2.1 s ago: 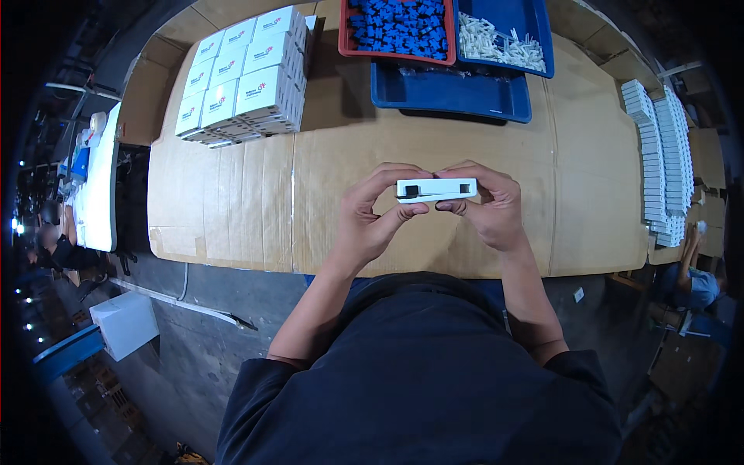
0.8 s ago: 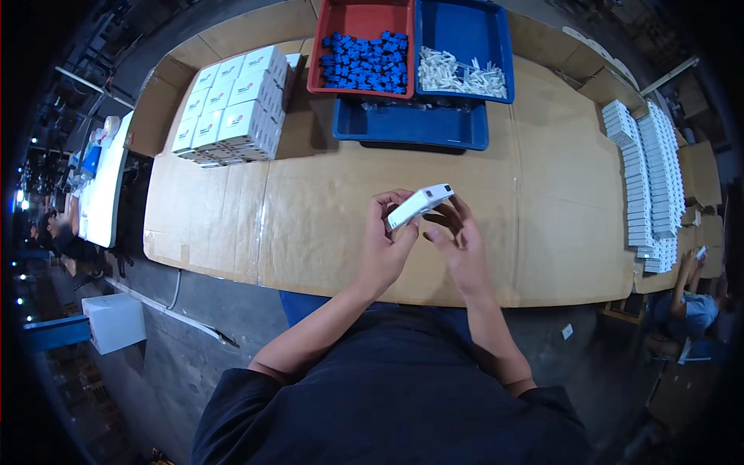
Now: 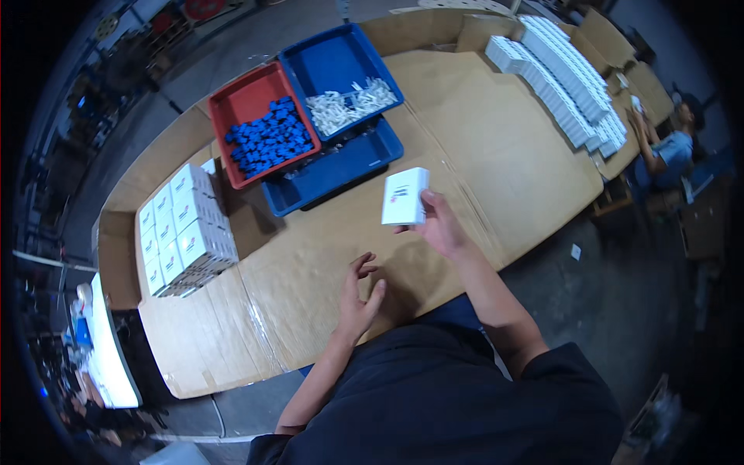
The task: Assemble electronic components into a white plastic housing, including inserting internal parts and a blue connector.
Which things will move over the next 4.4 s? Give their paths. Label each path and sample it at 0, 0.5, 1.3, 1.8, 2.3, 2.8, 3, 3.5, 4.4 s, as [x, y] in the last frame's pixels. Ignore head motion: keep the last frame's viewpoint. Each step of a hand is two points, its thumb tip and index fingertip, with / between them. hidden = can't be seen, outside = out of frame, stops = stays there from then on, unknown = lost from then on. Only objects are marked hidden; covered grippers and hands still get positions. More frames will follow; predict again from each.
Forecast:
white plastic housing: [405, 196] [485, 177] [612, 135] [606, 128] hidden hidden hidden hidden hidden
left hand: [382, 282]/[368, 256] [358, 283]/[350, 266] [415, 276]/[412, 258] [422, 274]/[416, 259] [425, 270]/[416, 256] [289, 292]/[280, 286] [284, 307]/[277, 303] [304, 316]/[296, 313] [288, 303]/[285, 306]
right hand: [427, 190]/[399, 181] [501, 177]/[492, 161] [603, 129]/[622, 132] [596, 123]/[612, 124] [581, 130]/[589, 129] [352, 129]/[347, 124] [259, 141]/[256, 137] [190, 150]/[189, 147] [181, 207]/[182, 196]

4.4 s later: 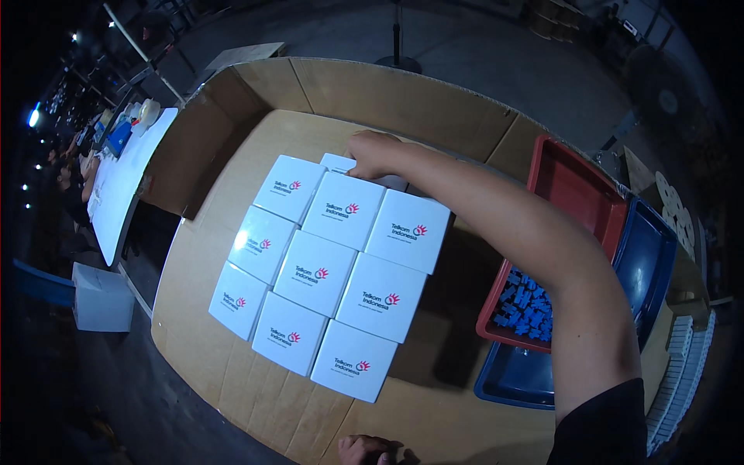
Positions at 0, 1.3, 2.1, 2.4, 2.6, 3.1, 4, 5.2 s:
white plastic housing: [381, 179] outside outside outside outside outside outside outside
left hand: [392, 452]/[383, 444] outside/[473, 457] outside outside outside outside/[481, 453] outside outside
right hand: [345, 182]/[357, 163] outside/[475, 452] outside outside outside outside outside outside

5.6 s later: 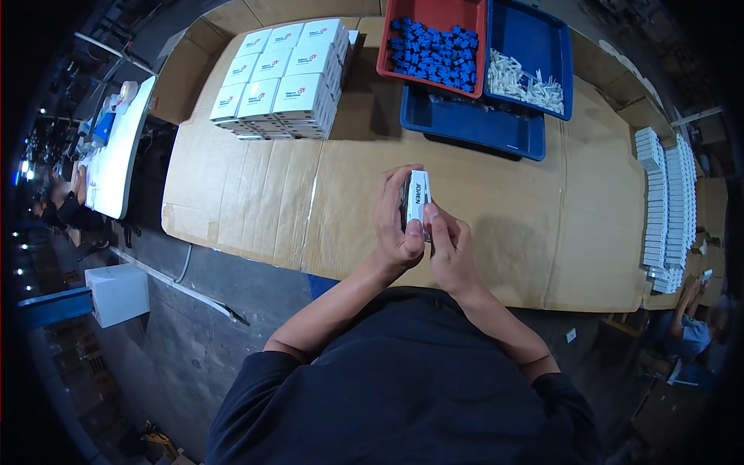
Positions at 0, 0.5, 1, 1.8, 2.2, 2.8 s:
white plastic housing: [418, 203] [419, 204] [418, 199] [432, 212] [422, 197] [419, 201]
left hand: [421, 222]/[410, 168] [421, 224]/[410, 169] [388, 178]/[413, 160] [411, 185]/[444, 187] [433, 210]/[406, 156] [449, 242]/[408, 161]
right hand: [433, 207]/[411, 211] [435, 208]/[411, 209] [420, 241]/[441, 178] [428, 247]/[439, 181] [465, 201]/[451, 170] [424, 200]/[420, 176]

